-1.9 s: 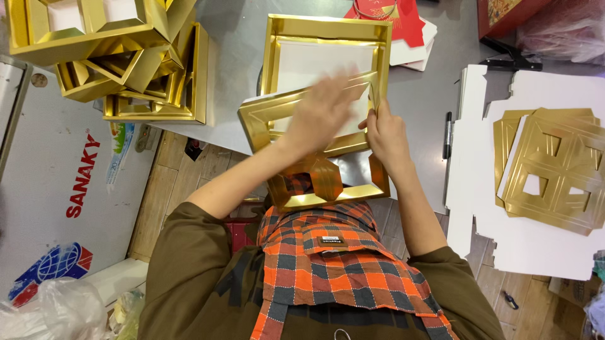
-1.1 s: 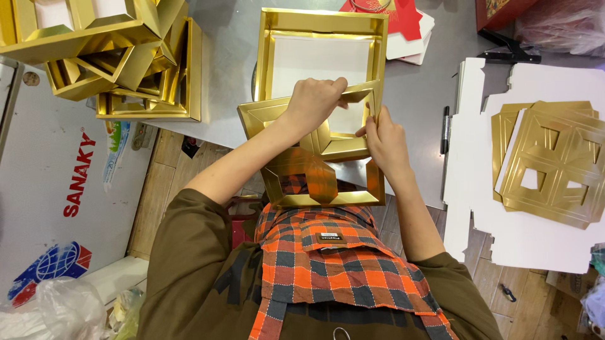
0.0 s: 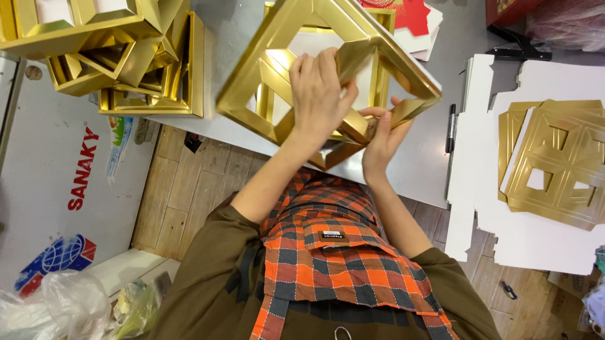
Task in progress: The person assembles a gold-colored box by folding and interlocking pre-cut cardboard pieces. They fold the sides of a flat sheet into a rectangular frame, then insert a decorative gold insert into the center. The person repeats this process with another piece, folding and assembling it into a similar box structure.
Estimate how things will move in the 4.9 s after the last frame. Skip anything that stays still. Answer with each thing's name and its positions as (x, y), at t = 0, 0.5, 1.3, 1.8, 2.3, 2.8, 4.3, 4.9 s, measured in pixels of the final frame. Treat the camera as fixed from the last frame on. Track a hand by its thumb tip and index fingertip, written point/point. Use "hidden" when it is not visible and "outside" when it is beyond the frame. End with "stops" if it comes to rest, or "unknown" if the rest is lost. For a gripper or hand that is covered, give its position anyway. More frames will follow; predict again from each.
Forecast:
gold four-compartment insert: (326, 80) (304, 91) (320, 146) (330, 131) (317, 81) (301, 93) (317, 81) (307, 104)
left hand: (354, 82)/(337, 52) (339, 103)/(338, 105) (353, 101)/(345, 88) (366, 94)/(357, 59) (352, 86)/(326, 55) (337, 91)/(338, 90) (335, 70)/(333, 61) (367, 115)/(346, 84)
right hand: (388, 113)/(393, 100) (378, 103)/(418, 60) (376, 103)/(384, 87) (393, 101)/(394, 84) (376, 115)/(396, 99) (384, 113)/(427, 74) (383, 99)/(412, 78) (376, 98)/(376, 82)

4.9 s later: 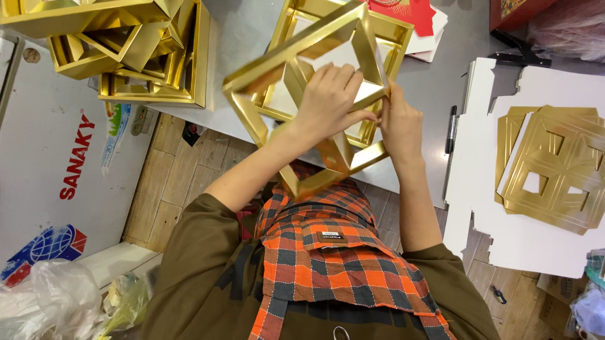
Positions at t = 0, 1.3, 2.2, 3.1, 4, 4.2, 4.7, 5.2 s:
gold four-compartment insert: (314, 99) (332, 119) (360, 85) (346, 73) (345, 68) (348, 68) (340, 71) (334, 76)
gold box tray with white bottom: (336, 64) (336, 64) (336, 64) (344, 67) (347, 61) (351, 63) (341, 65) (336, 70)
left hand: (375, 113)/(355, 81) (313, 135)/(334, 103) (288, 85)/(279, 57) (290, 122)/(287, 66) (298, 123)/(293, 91) (318, 116)/(302, 81) (343, 127)/(354, 62) (298, 95)/(255, 62)
right hand: (384, 96)/(385, 81) (394, 102)/(396, 97) (374, 99)/(381, 93) (377, 73)/(376, 66) (367, 131)/(379, 107) (371, 121)/(379, 109) (379, 115)/(411, 88) (405, 140)/(410, 123)

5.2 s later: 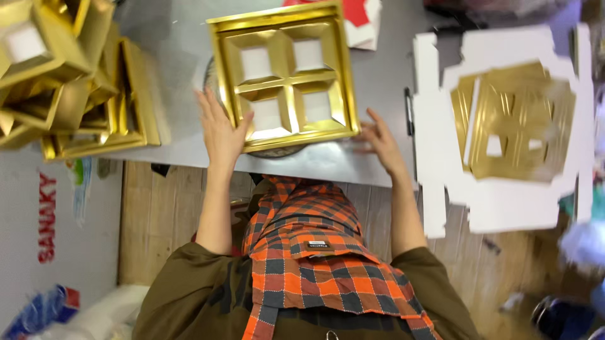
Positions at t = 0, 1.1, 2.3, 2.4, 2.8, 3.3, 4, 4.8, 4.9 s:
gold four-compartment insert: (286, 83) outside stops
gold box tray with white bottom: (285, 77) outside stops
white and gold die-cut cardboard sheet: (506, 127) (506, 127) (568, 157) (566, 158) outside outside (308, 136) (310, 73) (310, 66)
stack of flat gold insert blanks: (515, 123) (515, 123) (515, 123) (515, 123) (550, 150) outside (476, 145) stops
left hand: (253, 110)/(204, 87) (7, 158)/outside (446, 185)/(451, 170) (451, 192)/(456, 177) (476, 192)/(479, 177) (469, 174)/(479, 155) (207, 127)/(186, 92) (250, 90)/(239, 105) (247, 84)/(234, 98)
right hand: (367, 129)/(370, 112) (170, 63)/(166, 36) (470, 178)/(489, 167) (485, 178)/(488, 169) (593, 215)/(595, 204) outside (346, 252)/(326, 226) (301, 139)/(305, 89) (298, 133)/(303, 79)

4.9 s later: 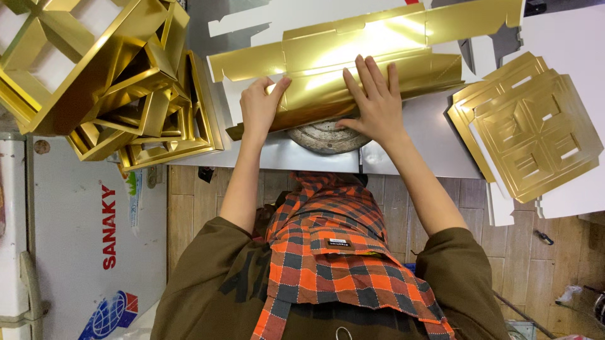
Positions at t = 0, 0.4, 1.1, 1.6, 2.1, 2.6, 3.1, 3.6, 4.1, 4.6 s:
white and gold die-cut cardboard sheet: (354, 57) (343, 53) (344, 60) (344, 72) (344, 88) (340, 78) (342, 77) (341, 74) (342, 72) (342, 57)
left hand: (289, 78)/(275, 93) (281, 86)/(251, 89) (331, 141)/(332, 104) (331, 146)/(331, 105) (326, 162)/(327, 140) (323, 149)/(319, 124) (324, 146)/(324, 129) (322, 151)/(324, 133) (327, 156)/(325, 132) (328, 123)/(319, 105)
right hand: (339, 126)/(346, 71) (341, 117)/(343, 81) (356, 137)/(370, 93) (356, 145)/(369, 110) (362, 160)/(366, 143) (354, 148)/(361, 123) (350, 149)/(361, 127) (350, 152)/(360, 133) (352, 156)/(361, 132) (355, 126)/(370, 109)

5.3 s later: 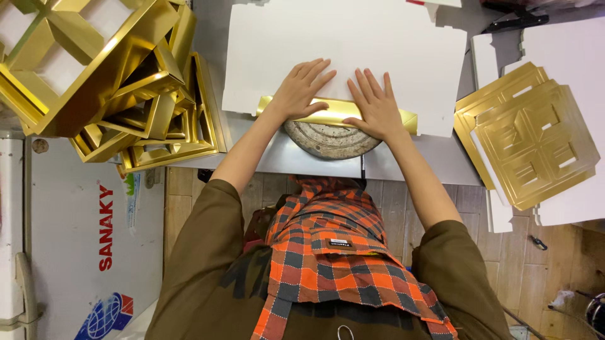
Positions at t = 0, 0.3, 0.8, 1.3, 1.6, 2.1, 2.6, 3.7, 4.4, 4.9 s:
white and gold die-cut cardboard sheet: (345, 57) (354, 59) (370, 98) (366, 99) (350, 89) (349, 67) (347, 66) (340, 73) stops
left hand: (329, 105)/(333, 71) (319, 77)/(322, 53) (334, 163)/(348, 145) (289, 147)/(322, 139) (286, 140)/(301, 129) (300, 108)/(287, 69) (321, 119)/(337, 65) (328, 151)/(327, 117) (323, 150)/(326, 124) (324, 151)/(324, 136)
right hand: (341, 120)/(349, 79) (328, 124)/(348, 87) (354, 125)/(355, 99) (389, 200)/(375, 166) (393, 159)/(380, 149) (387, 113)/(409, 81) (350, 130)/(369, 69) (355, 149)/(355, 121) (359, 152)/(361, 122) (357, 149)/(361, 130)

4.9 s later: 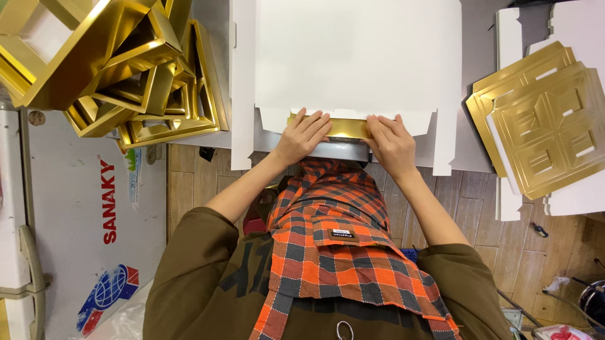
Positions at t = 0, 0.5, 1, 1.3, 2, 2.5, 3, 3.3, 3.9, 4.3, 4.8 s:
white and gold die-cut cardboard sheet: (348, 55) (349, 49) (351, 38) (354, 34) (348, 35) (345, 37) (349, 27) (357, 23) (382, 43) (390, 72) (367, 84)
left hand: (329, 138)/(329, 122) (331, 133)/(326, 118) (330, 111)/(326, 83) (327, 111)/(322, 85) (328, 110)/(328, 107) (329, 118)/(325, 106) (338, 79)/(331, 54) (328, 44)/(320, 25) (385, 166)/(389, 154) (318, 154)/(356, 133) (284, 131)/(295, 111)
right hand: (364, 136)/(369, 117) (366, 133)/(366, 117) (361, 112)/(377, 88) (357, 111)/(378, 95) (371, 114)/(368, 108) (358, 120)/(364, 108) (348, 95)/(359, 61) (346, 85)/(360, 47) (376, 70)/(372, 56) (402, 99)/(378, 81) (410, 146)/(397, 125)

